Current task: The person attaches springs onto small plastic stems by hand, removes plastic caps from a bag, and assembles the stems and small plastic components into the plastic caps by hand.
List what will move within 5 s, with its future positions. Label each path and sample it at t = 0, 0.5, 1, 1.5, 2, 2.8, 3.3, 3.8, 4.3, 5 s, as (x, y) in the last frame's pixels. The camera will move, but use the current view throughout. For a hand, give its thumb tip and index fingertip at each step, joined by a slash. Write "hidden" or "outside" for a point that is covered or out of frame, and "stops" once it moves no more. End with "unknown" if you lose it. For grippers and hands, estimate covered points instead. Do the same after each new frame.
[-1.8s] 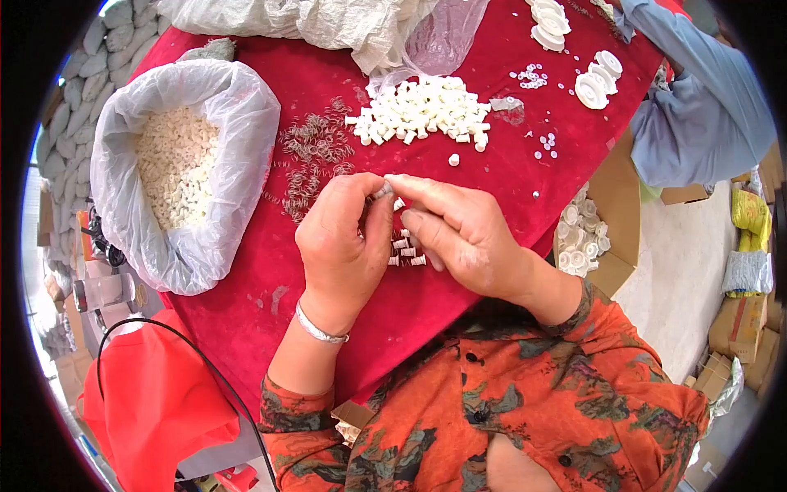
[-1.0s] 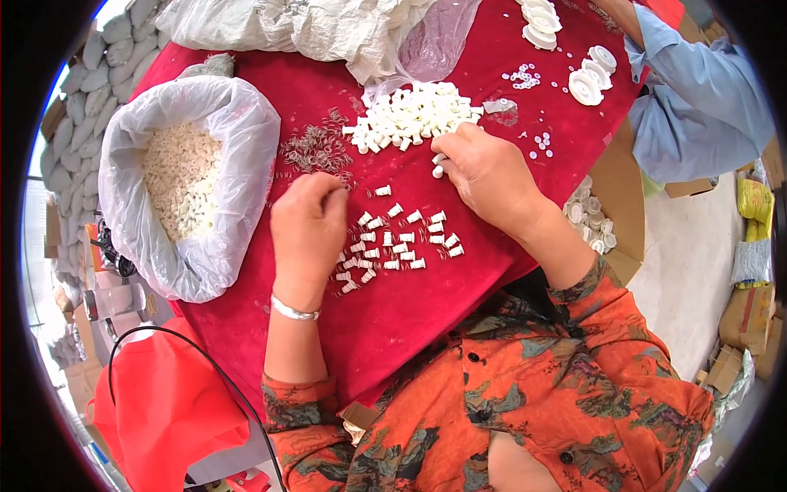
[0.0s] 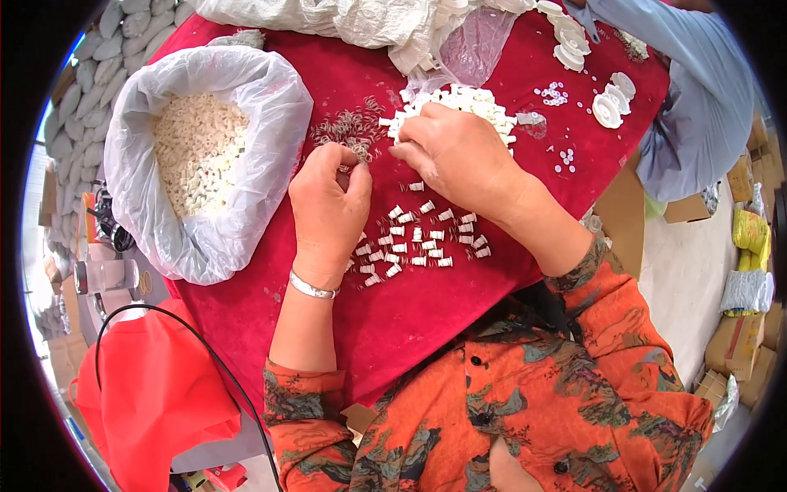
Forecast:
left hand: (358, 170)/(353, 166) (345, 155)/(345, 150) (350, 151)/(352, 157) (324, 143)/(330, 151) (331, 144)/(336, 151) (341, 147)/(343, 150) (341, 146)/(350, 156) (327, 142)/(336, 153) (337, 145)/(342, 152) (336, 145)/(350, 157)
right hand: (411, 154)/(420, 144) (368, 142)/(365, 136) (369, 136)/(367, 134) (366, 155)/(358, 151) (371, 155)/(371, 144) (369, 149)/(365, 141) (384, 143)/(373, 133) (379, 141)/(375, 133) (373, 142)/(366, 138) (372, 143)/(370, 145)

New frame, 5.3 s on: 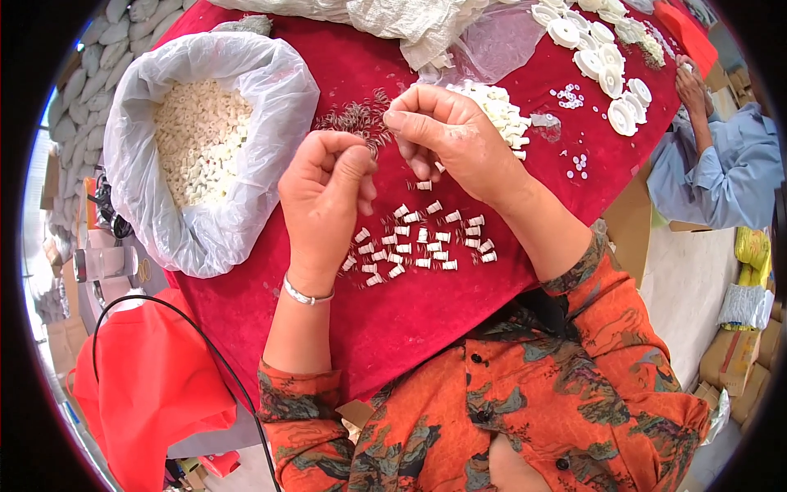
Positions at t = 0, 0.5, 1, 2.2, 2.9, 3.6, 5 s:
tangled clump of metal springs: (371, 153) (350, 148) (362, 145) (364, 162) hidden hidden hidden
small metal spring: hidden hidden hidden hidden hidden (413, 164) (393, 164)
left hand: (358, 144)/(363, 145) (315, 126)/(359, 145) (343, 149)/(349, 158) (349, 149)/(364, 164) (367, 151)/(378, 167) (397, 171)/(398, 152) (383, 167)/(393, 150)
right hand: (391, 119)/(392, 129) (383, 148)/(382, 139) (386, 141)/(386, 136) (410, 153)/(408, 151) (431, 149)/(429, 142) (441, 173)/(446, 169) (464, 171)/(464, 159)

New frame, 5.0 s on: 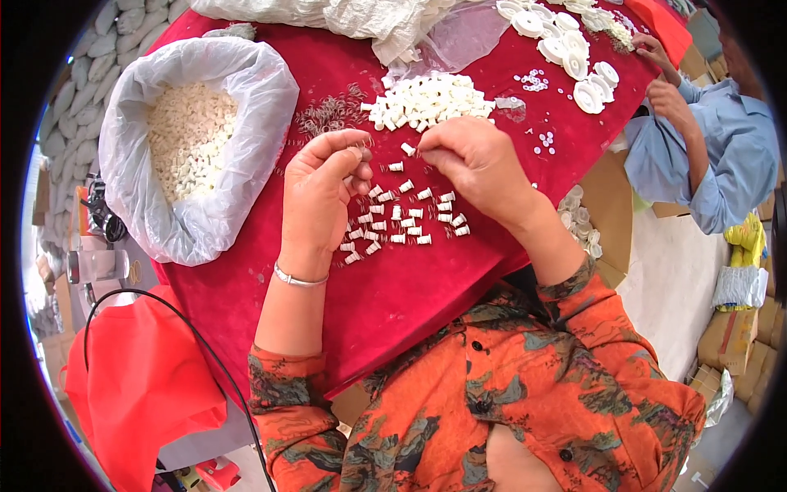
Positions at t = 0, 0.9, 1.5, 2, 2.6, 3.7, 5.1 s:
small metal spring: (365, 146) (399, 167) (406, 173) (411, 187) (403, 176) hidden hidden
white plastic stem: hidden (433, 163) (430, 163) (421, 185) (422, 175) hidden hidden
white plastic stem: (408, 149) (408, 149) (408, 149) (408, 149) hidden (405, 152) (432, 143)
left hand: (356, 150)/(365, 135) (394, 169)/(396, 155) (399, 174)/(405, 162) (406, 185)/(414, 175) (416, 184)/(417, 166) (318, 167)/(319, 160) (406, 158)/(407, 154)
right hand: (433, 151)/(431, 140) (447, 167)/(439, 155) (439, 169)/(427, 157) (429, 187)/(408, 145) (437, 156)/(408, 148) (416, 151)/(420, 147) (447, 147)/(442, 148)

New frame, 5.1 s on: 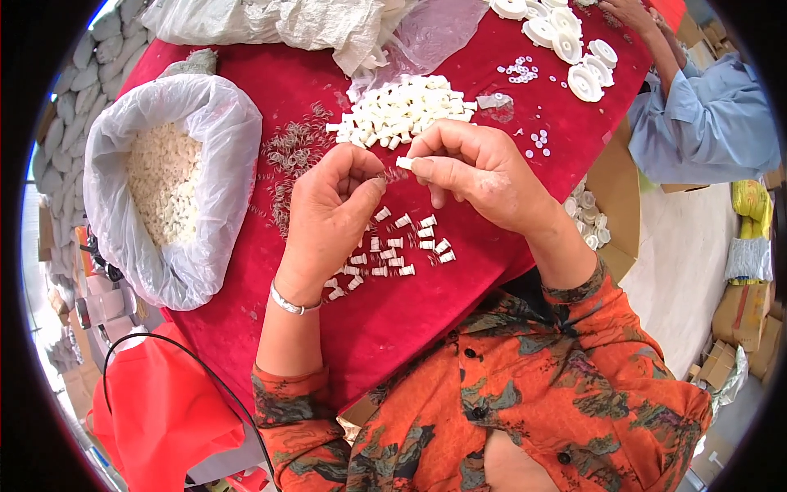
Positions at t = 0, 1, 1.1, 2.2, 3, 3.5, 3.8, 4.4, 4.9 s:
white plastic stem: (405, 162) (352, 169) (353, 176) hidden hidden hidden hidden hidden hidden
small metal spring: hidden hidden hidden (355, 160) (377, 180) (393, 195) (396, 192) (403, 192) hidden
white plastic stem: hidden hidden hidden hidden (385, 171) (405, 191) (406, 189) (416, 184) (408, 174)
left hand: (379, 182)/(379, 178) (349, 173)/(348, 168) (348, 180)/(346, 172) (353, 162)/(354, 156) (367, 177)/(371, 168) (383, 192)/(391, 186) (390, 189)/(398, 183) (402, 194)/(407, 181) (397, 189)/(393, 179)
right hand: (419, 170)/(414, 170) (403, 172)/(407, 166) (403, 176)/(407, 167) (410, 142)/(406, 137) (398, 170)/(402, 177) (410, 180)/(417, 204) (414, 178)/(421, 201) (432, 165)/(428, 184) (422, 191)/(419, 174)

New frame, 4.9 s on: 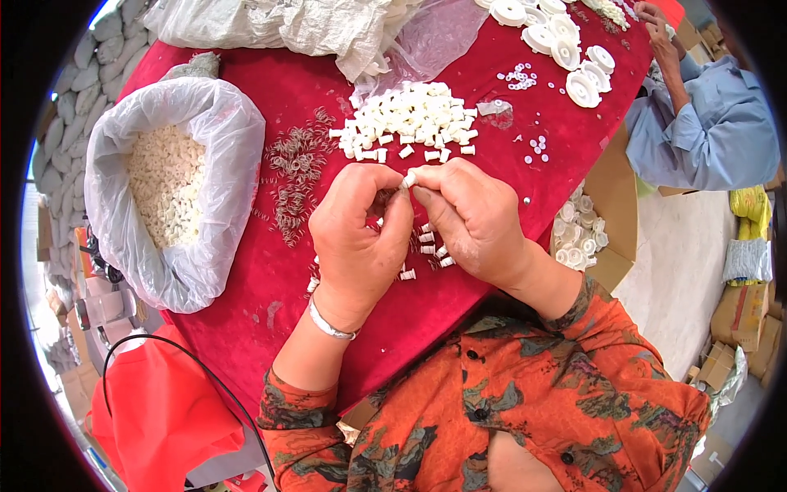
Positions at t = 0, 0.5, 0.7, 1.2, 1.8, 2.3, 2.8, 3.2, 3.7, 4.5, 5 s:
white plastic stem: hidden hidden hidden hidden (389, 167) (344, 161) (351, 174) hidden hidden hidden hidden
small metal spring: hidden hidden hidden hidden hidden (318, 168) (348, 177) hidden hidden hidden hidden
left hand: (398, 195)/(395, 185) (426, 211)/(423, 211) (418, 214)/(414, 216) (321, 167)/(323, 162) (305, 191)/(300, 189) (307, 171)/(310, 166) (344, 174)/(346, 173) (354, 173)/(352, 170) (376, 171)/(380, 176) (287, 179)/(285, 174) (296, 183)/(292, 180)
right hand: (424, 196)/(421, 180) (448, 191)/(444, 185) (424, 173)/(422, 168) (381, 172)/(384, 165) (399, 167)/(403, 164) (352, 165)/(345, 158) (365, 174)/(362, 171) (381, 188)/(357, 144) (405, 192)/(399, 173) (377, 152)/(378, 142) (374, 160)/(376, 153)

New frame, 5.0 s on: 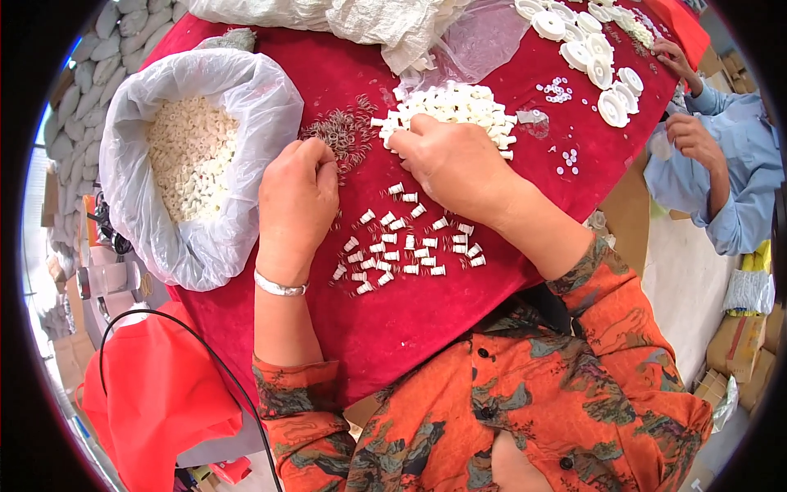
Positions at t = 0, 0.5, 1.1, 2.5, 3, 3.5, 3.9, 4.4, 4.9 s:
white plastic stem: hidden (410, 155) (407, 161) (398, 147) (439, 183) (439, 183) (439, 183) hidden hidden
small metal spring: hidden (351, 165) (391, 167) (393, 150) (427, 182) (427, 182) (427, 182) hidden hidden
small metal spring: hidden hidden hidden hidden hidden (376, 160) (395, 156) (406, 169) (399, 156)
white plastic stem: hidden hidden hidden hidden hidden hidden hidden (417, 168) (408, 151)
left hand: (330, 169)/(326, 165) (342, 171)/(341, 168) (377, 167)/(386, 158) (378, 155)/(385, 145) (361, 180)/(361, 170) (374, 167)/(377, 159) (385, 161)/(392, 151) (399, 168)/(407, 162) (403, 162)/(403, 156)
right hand: (411, 155)/(414, 148) (404, 162)/(403, 151) (408, 139)/(391, 139) (410, 146)/(404, 133) (440, 162)/(447, 155) (448, 148)/(449, 148) (430, 147)/(430, 141) (418, 152)/(403, 144) (432, 130)/(411, 135)

